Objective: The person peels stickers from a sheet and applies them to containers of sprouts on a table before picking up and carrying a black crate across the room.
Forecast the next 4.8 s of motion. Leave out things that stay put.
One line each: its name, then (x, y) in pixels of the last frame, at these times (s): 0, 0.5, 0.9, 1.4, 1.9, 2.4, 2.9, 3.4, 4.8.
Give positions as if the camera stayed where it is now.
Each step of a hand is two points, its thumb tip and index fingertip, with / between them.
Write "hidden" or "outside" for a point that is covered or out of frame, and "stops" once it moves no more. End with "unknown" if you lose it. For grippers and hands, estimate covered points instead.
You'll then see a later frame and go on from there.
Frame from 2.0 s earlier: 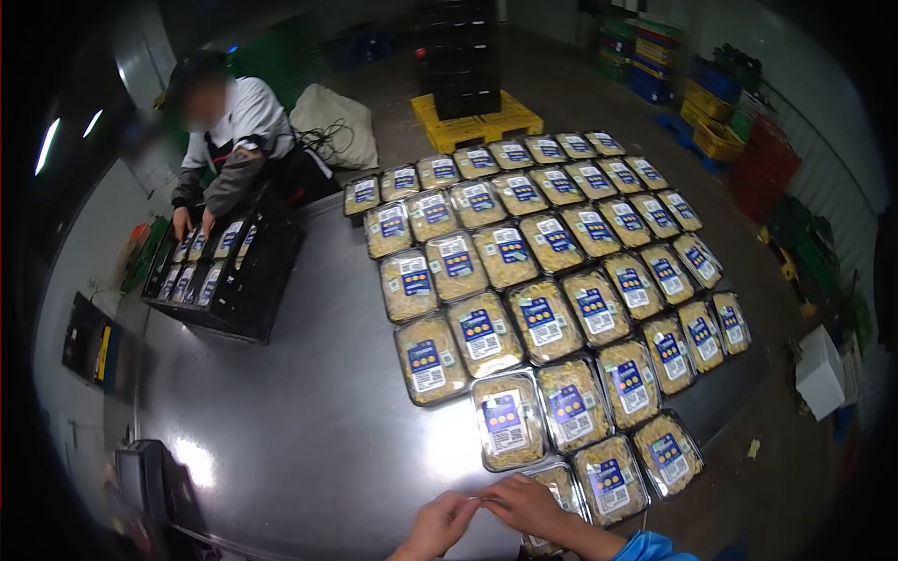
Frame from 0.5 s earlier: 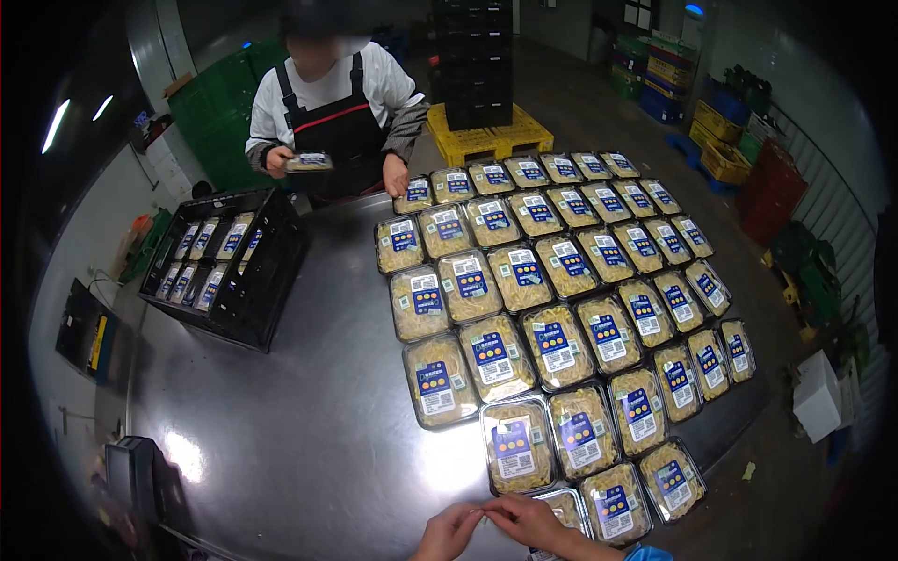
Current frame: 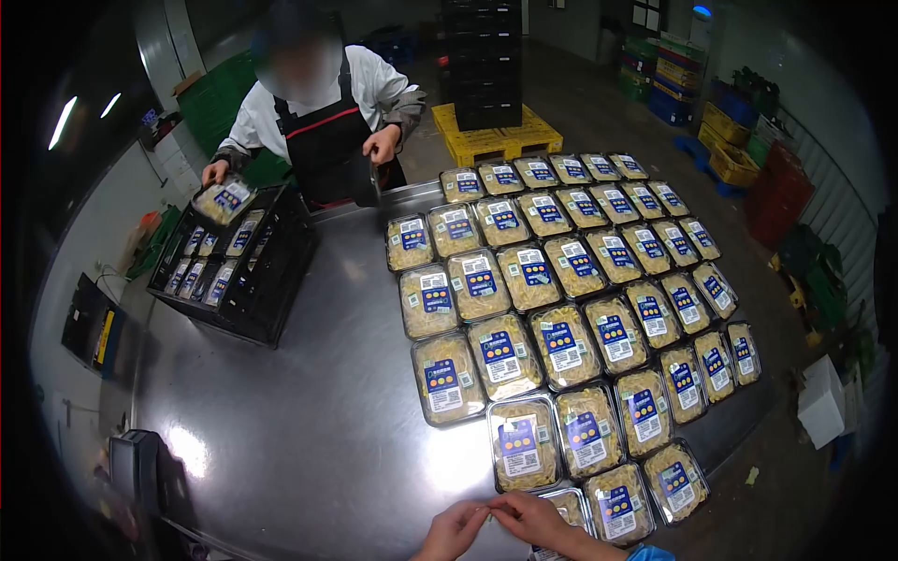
white sticker backing sheet: hidden hidden hidden hidden (510, 545) (512, 546) (511, 554) outside outside
left hand: (483, 509)/(485, 507) (488, 510)/(489, 507) (486, 511)/(489, 511) (487, 512)/(488, 512) (484, 516)/(486, 518) (486, 516)/(487, 520) (483, 519)/(483, 522) (480, 523)/(480, 526) (464, 552)/(464, 551)
right hand: (493, 515)/(493, 503) (498, 514)/(497, 504) (501, 517)/(500, 508) (507, 518)/(505, 512) (508, 521)/(509, 517) (507, 522)/(506, 517) (507, 523)/(508, 519) (509, 525)/(512, 522) outside/(480, 548)

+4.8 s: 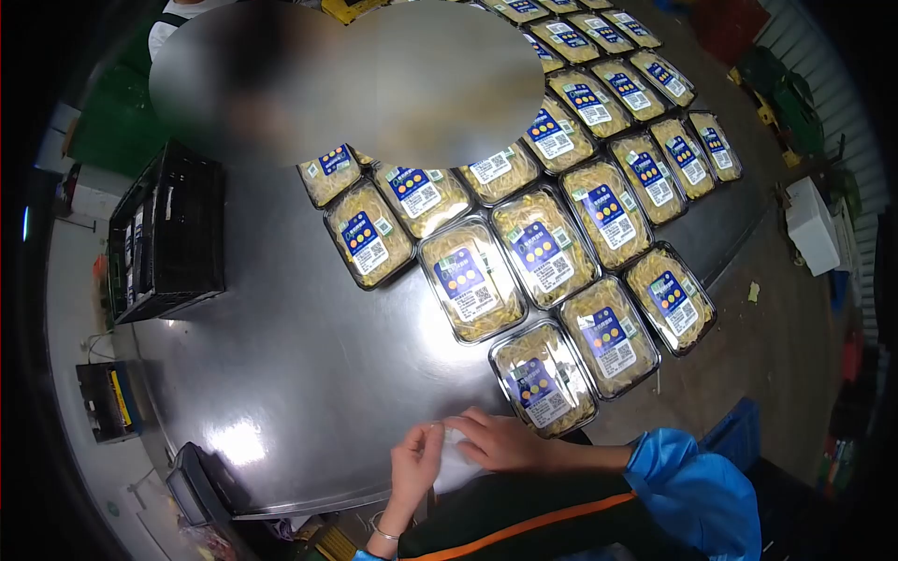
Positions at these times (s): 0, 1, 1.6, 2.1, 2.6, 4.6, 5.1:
white sticker backing sheet: (455, 466) (467, 451) (462, 449) (464, 439) (448, 418) hidden hidden
left hand: (439, 431)/(442, 429) (453, 420)/(454, 417) (449, 415)/(447, 407) (363, 234)/(323, 215) (385, 258)/(367, 234) unknown
right hand: (464, 447)/(451, 423) (469, 422)/(462, 405) (458, 413)/(456, 403) (473, 404)/(471, 392) (462, 402)/(461, 394) unknown

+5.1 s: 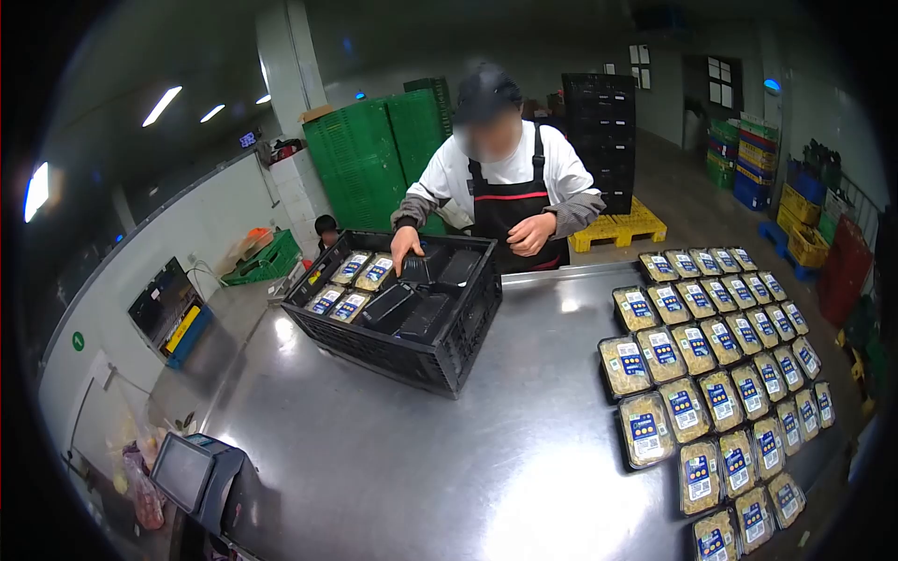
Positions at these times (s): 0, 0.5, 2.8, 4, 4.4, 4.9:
white sticker backing sheet: hidden hidden hidden hidden (853, 301) (823, 264)

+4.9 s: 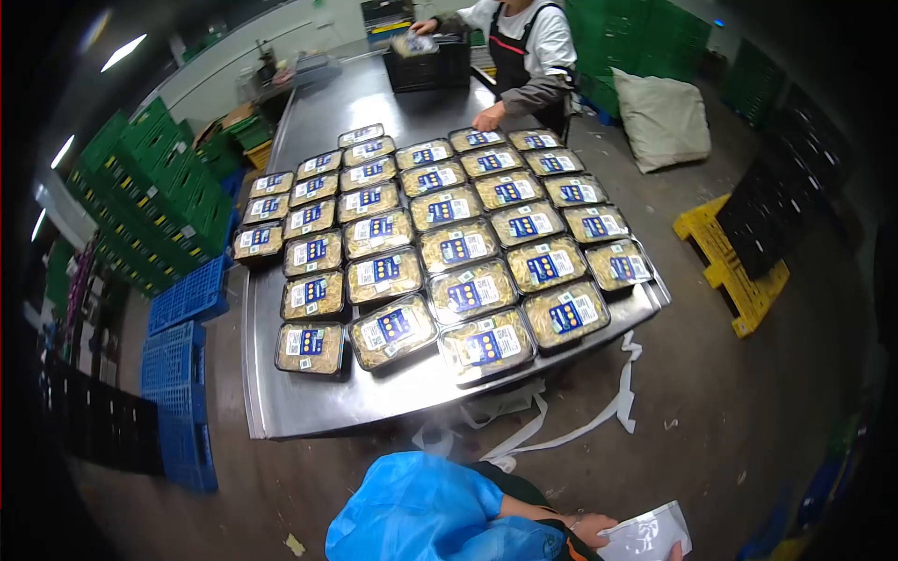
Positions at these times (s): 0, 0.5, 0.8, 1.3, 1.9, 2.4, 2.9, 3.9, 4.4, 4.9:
white sticker backing sheet: (645, 536) (729, 410) (738, 367) (733, 353) (728, 339) (755, 368) (818, 375) (829, 363) (804, 307) (842, 312)
left hand: (605, 540)/(612, 536) (697, 434)/(695, 431) (710, 401)/(704, 398) unknown
right hand: (678, 545)/(686, 535) (754, 423)/(758, 412) (766, 363)/(763, 357) unknown

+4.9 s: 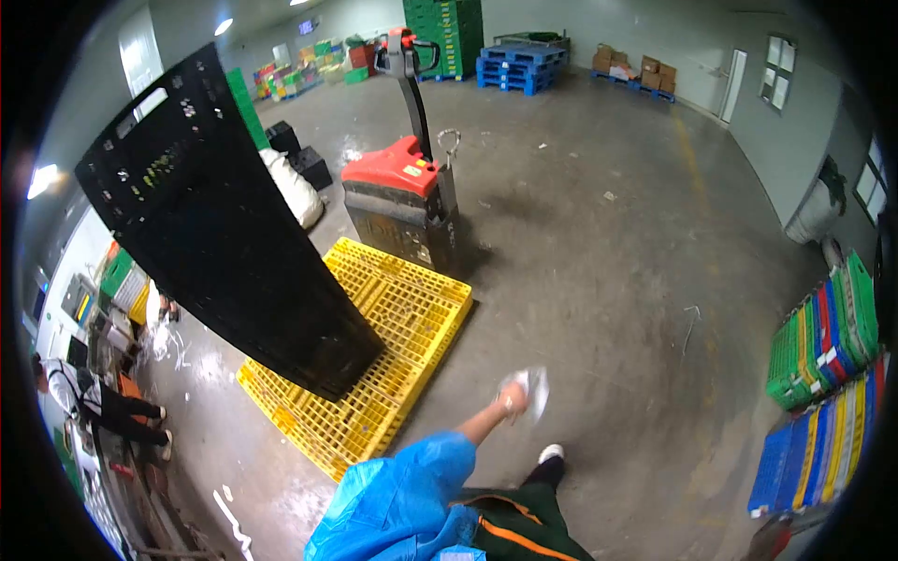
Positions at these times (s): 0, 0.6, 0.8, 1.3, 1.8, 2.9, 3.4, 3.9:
white sticker backing sheet: (529, 391) (514, 116) (525, 115) (559, 99) (538, 80) (521, 72) (459, 70) (410, 72)
left hand: (545, 361)/(545, 347) (510, 119)/(510, 115) (521, 116)/(523, 114) (557, 100)/(555, 100) (538, 80)/(536, 80) (514, 72)/(518, 73) (458, 69)/(456, 71) (408, 70)/(407, 73)
right hand: (616, 534)/(615, 533) (583, 218)/(572, 186) (572, 170)/(563, 157) (583, 108)/(580, 104) (570, 94)/(569, 87) (520, 70)/(518, 70) (462, 68)/(460, 71) (407, 73)/(406, 74)

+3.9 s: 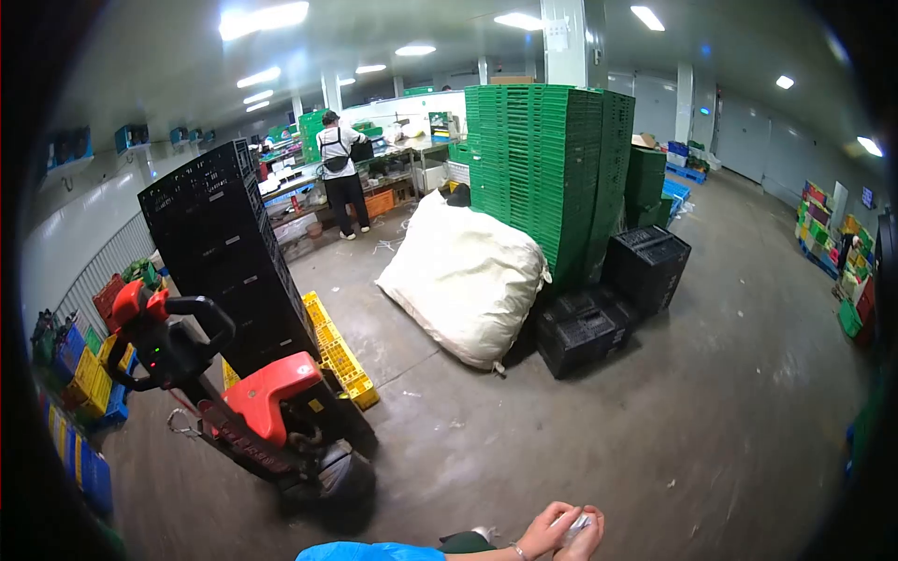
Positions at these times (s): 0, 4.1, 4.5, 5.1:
white sticker backing sheet: (578, 525) (557, 275) (537, 249) (489, 232)
black plastic crate: (647, 259) (554, 241) (541, 259) (461, 263)
left hand: (577, 516)/(575, 512) (554, 268)/(550, 267) (535, 243)/(530, 242) (486, 226)/(475, 223)
right hand: (588, 514)/(584, 509) (616, 242)/(613, 235) (598, 285)/(594, 275) (475, 336)/(466, 321)

